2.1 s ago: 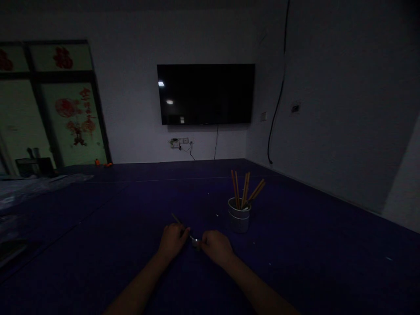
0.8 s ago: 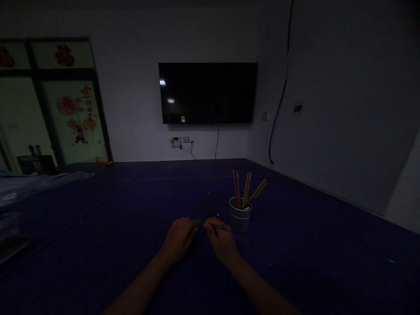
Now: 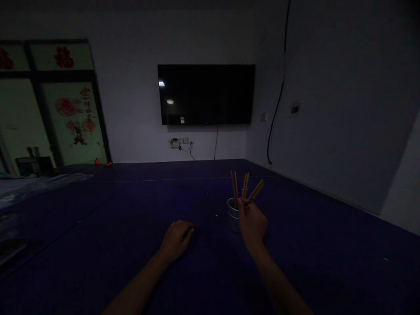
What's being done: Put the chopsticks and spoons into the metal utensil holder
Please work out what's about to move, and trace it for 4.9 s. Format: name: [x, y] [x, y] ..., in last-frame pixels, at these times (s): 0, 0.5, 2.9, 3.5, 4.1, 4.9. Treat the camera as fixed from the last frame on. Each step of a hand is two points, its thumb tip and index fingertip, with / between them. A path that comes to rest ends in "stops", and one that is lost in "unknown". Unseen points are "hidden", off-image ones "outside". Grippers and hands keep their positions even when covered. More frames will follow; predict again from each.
metal utensil holder: [234, 216] [234, 216] [264, 209] [261, 213] stops
bunch of wooden chopsticks: [245, 190] [245, 190] [272, 191] stops
left hand: [193, 231]/[195, 228] [194, 232]/[197, 229] [194, 235]/[195, 239] [196, 235]/[195, 240] [198, 236]/[194, 242] [198, 239]/[195, 243]
right hand: [240, 198]/[239, 202] [241, 200]/[239, 205] [250, 207]/[271, 206] [242, 204]/[256, 193] [194, 236]/[195, 244] [194, 237]/[195, 246]

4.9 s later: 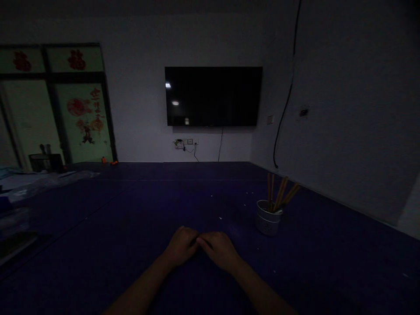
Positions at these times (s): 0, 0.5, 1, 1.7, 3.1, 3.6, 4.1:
metal utensil holder: [268, 219] [268, 219] [268, 219] [268, 219] [234, 211] [202, 229] [163, 210]
bunch of wooden chopsticks: [279, 195] [279, 195] [279, 195] [279, 195] [237, 189] [199, 203] [160, 190]
metal spoon: hidden hidden hidden hidden hidden [216, 216] [175, 197]
white ceramic spoon: [279, 212] [279, 212] [279, 212] [279, 212] [242, 208] [208, 223] [170, 202]
left hand: [201, 241]/[198, 245] [201, 241]/[197, 246] [201, 242]/[197, 247] [202, 242]/[198, 247] [204, 239]/[198, 217] [206, 243]/[198, 215] [168, 215]/[159, 205]
right hand: [197, 239]/[199, 248] [197, 240]/[199, 249] [198, 239]/[200, 249] [218, 220]/[213, 214] [224, 212]/[243, 199] [197, 240]/[207, 209] [205, 228]/[213, 207]

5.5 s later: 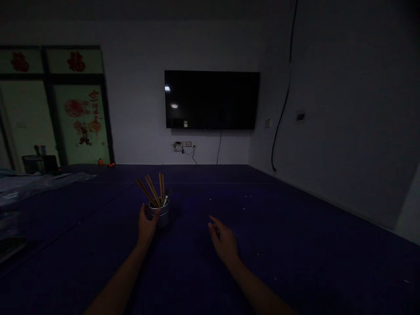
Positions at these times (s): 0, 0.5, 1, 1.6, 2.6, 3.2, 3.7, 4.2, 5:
bunch of wooden chopsticks: [154, 192] [153, 192] [156, 192] [151, 191] [123, 230] [113, 239] [112, 240] [109, 235] [117, 229]
left hand: [158, 209]/[144, 203] [156, 187]/[156, 188] [167, 192]/[164, 190] [159, 187]/[156, 187] [139, 222]/[135, 222] [134, 225]/[132, 225] [130, 226]/[124, 231] [127, 224]/[124, 229] [127, 227]/[124, 229]
right hand: [209, 225]/[208, 218] [204, 225]/[199, 218] [202, 228]/[197, 224] [201, 229]/[195, 226] [199, 231]/[192, 230] [194, 236]/[192, 245] [195, 236]/[197, 247] stops

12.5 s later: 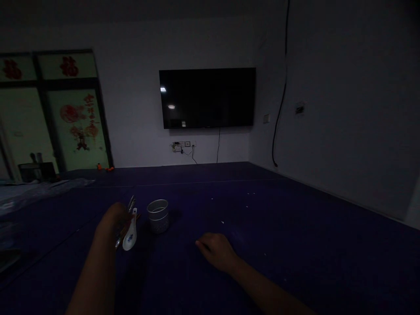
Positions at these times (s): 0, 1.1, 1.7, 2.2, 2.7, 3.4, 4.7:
metal spoon: hidden [138, 225] [135, 230] [129, 237] stops
right hand: [197, 243]/[200, 251] [197, 243]/[199, 251] [197, 244]/[199, 251] [197, 242]/[199, 250] [214, 241]/[215, 252] [209, 244]/[215, 259] [209, 247]/[214, 260]

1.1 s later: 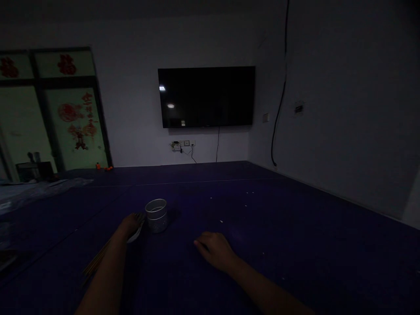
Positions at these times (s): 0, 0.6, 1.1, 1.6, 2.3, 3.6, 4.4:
bunch of wooden chopsticks: [103, 252] [103, 252] [103, 252] [103, 252] [103, 252] [103, 252] [112, 243]
metal spoon: [137, 224] [133, 229] [127, 237] [127, 237] [127, 237] [127, 237] hidden
right hand: [196, 242]/[198, 250] [195, 243]/[198, 250] [196, 241]/[198, 249] [212, 240]/[213, 251] [208, 243]/[214, 258] [207, 247]/[213, 259] [207, 247]/[213, 259]

